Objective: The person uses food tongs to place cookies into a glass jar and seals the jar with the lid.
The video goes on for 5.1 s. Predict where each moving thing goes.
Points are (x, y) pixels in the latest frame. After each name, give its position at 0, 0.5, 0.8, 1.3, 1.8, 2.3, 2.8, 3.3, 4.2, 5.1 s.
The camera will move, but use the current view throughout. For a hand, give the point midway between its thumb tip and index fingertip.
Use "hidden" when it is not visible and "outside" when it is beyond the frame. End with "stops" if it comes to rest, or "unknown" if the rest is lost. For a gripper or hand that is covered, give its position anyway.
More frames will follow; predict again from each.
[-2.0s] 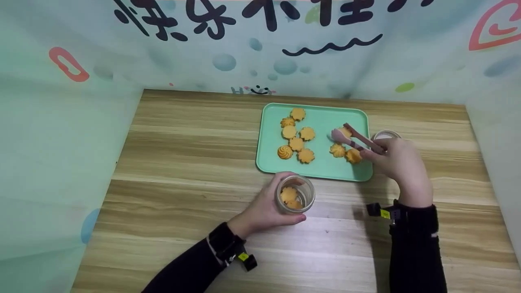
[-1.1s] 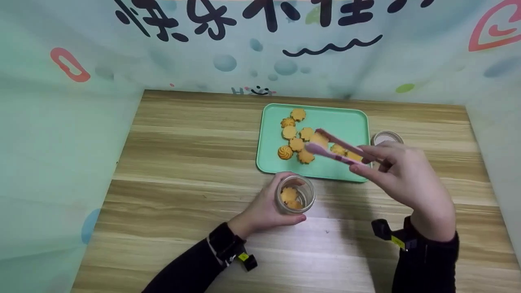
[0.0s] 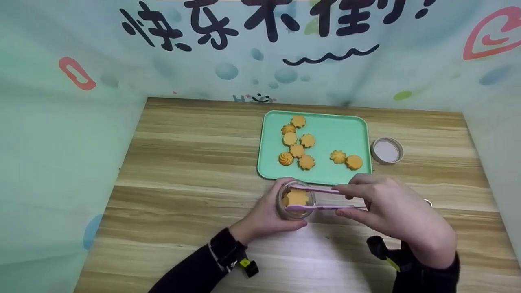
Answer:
pink food tongs: (327, 199) (327, 199) (326, 199) (327, 198) (331, 197) (336, 193) (344, 169) (363, 162) (371, 165) (370, 166)
right hand: (334, 196) (333, 196) (331, 196) (332, 195) (336, 195) (343, 191) (355, 171) (370, 169) (376, 172) (376, 174)

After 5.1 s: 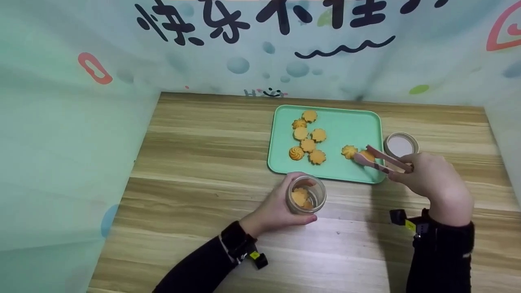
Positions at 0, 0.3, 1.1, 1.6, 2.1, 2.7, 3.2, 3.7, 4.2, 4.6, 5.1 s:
pink food tongs: (383, 161) (378, 156) (343, 183) (342, 190) (344, 192) (342, 193) (343, 192) (339, 172) (353, 154) (365, 153) (374, 158)
round scalloped cookie: (367, 155) (359, 149) (311, 179) (310, 187) (311, 188) (310, 189) (314, 197) stops
right hand: (389, 170) (387, 164) (354, 181) (351, 190) (350, 190) (348, 191) (348, 190) (351, 172) (360, 155) (371, 156) (382, 163)

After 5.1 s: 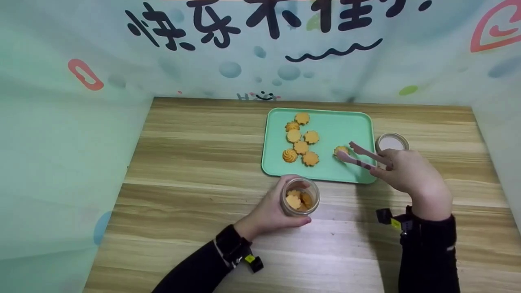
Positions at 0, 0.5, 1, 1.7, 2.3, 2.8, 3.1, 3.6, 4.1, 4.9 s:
pink food tongs: (366, 159) (363, 157) (362, 158) (357, 158) (356, 153) (341, 168) (341, 185) (338, 192) (337, 194) (338, 176)
ridged star-shaped cookie: (341, 151) (341, 151) (341, 151) (334, 150) (331, 143) (305, 161) (301, 179) (301, 187) (301, 189) (293, 198)
right hand: (373, 163) (369, 162) (370, 163) (363, 161) (362, 156) (353, 171) (351, 184) (347, 192) (345, 194) (348, 178)

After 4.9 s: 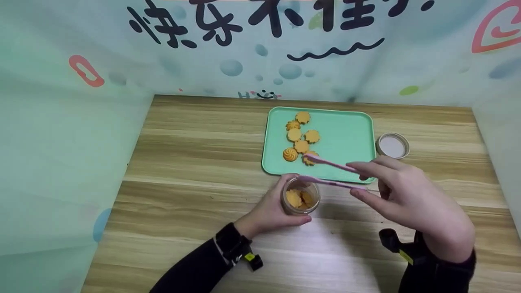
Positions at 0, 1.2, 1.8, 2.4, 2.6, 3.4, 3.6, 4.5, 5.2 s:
pink food tongs: (339, 175) (335, 161) (331, 161) (331, 162) (331, 163) (328, 168) (327, 167) (333, 185) (334, 194)
flower-shaped cookie: (311, 158) (311, 158) (311, 158) (311, 158) (309, 159) (306, 163) (304, 161) (300, 179) (302, 189)
right hand: (349, 177) (340, 158) (337, 159) (336, 160) (335, 161) (332, 166) (333, 165) (344, 185) (344, 194)

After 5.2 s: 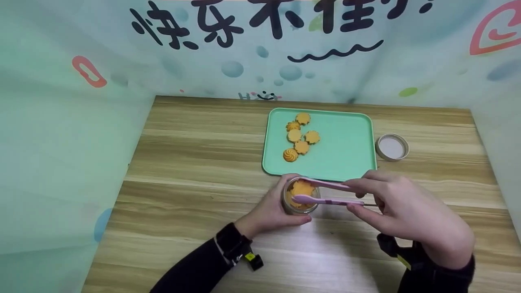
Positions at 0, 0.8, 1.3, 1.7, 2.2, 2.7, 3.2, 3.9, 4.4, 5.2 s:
pink food tongs: (335, 194) (332, 197) (332, 197) (334, 196) (335, 163) (333, 141) (332, 143) (330, 148) (332, 143) (345, 180)
flower-shaped cookie: (302, 189) (301, 192) (299, 192) (304, 202) stops
flower-shaped cookie: (313, 137) (313, 137) (313, 137) (313, 137) (313, 137) (313, 137) (313, 137) (308, 138) (305, 128) (302, 173)
right hand: (344, 193) (339, 194) (339, 195) (341, 195) (343, 163) (339, 139) (336, 143) (336, 149) (336, 145) (358, 178)

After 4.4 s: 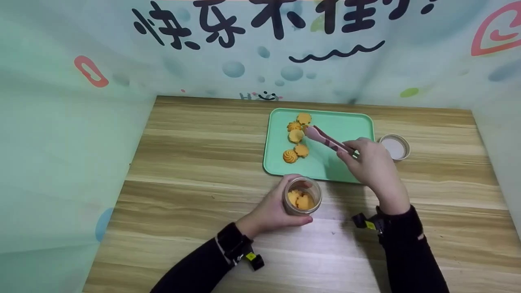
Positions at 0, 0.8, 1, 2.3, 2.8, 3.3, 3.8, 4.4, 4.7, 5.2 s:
pink food tongs: (333, 143) (346, 180) (344, 190) (342, 196) (341, 183) (343, 157) (334, 131) (323, 125) (320, 125) (324, 128)
flower-shaped cookie: (306, 129) (303, 174) (299, 189) (296, 192) stops
right hand: (337, 146) (359, 179) (357, 189) (349, 192) (351, 183) (352, 158) (339, 131) (326, 127) (324, 127) (327, 130)

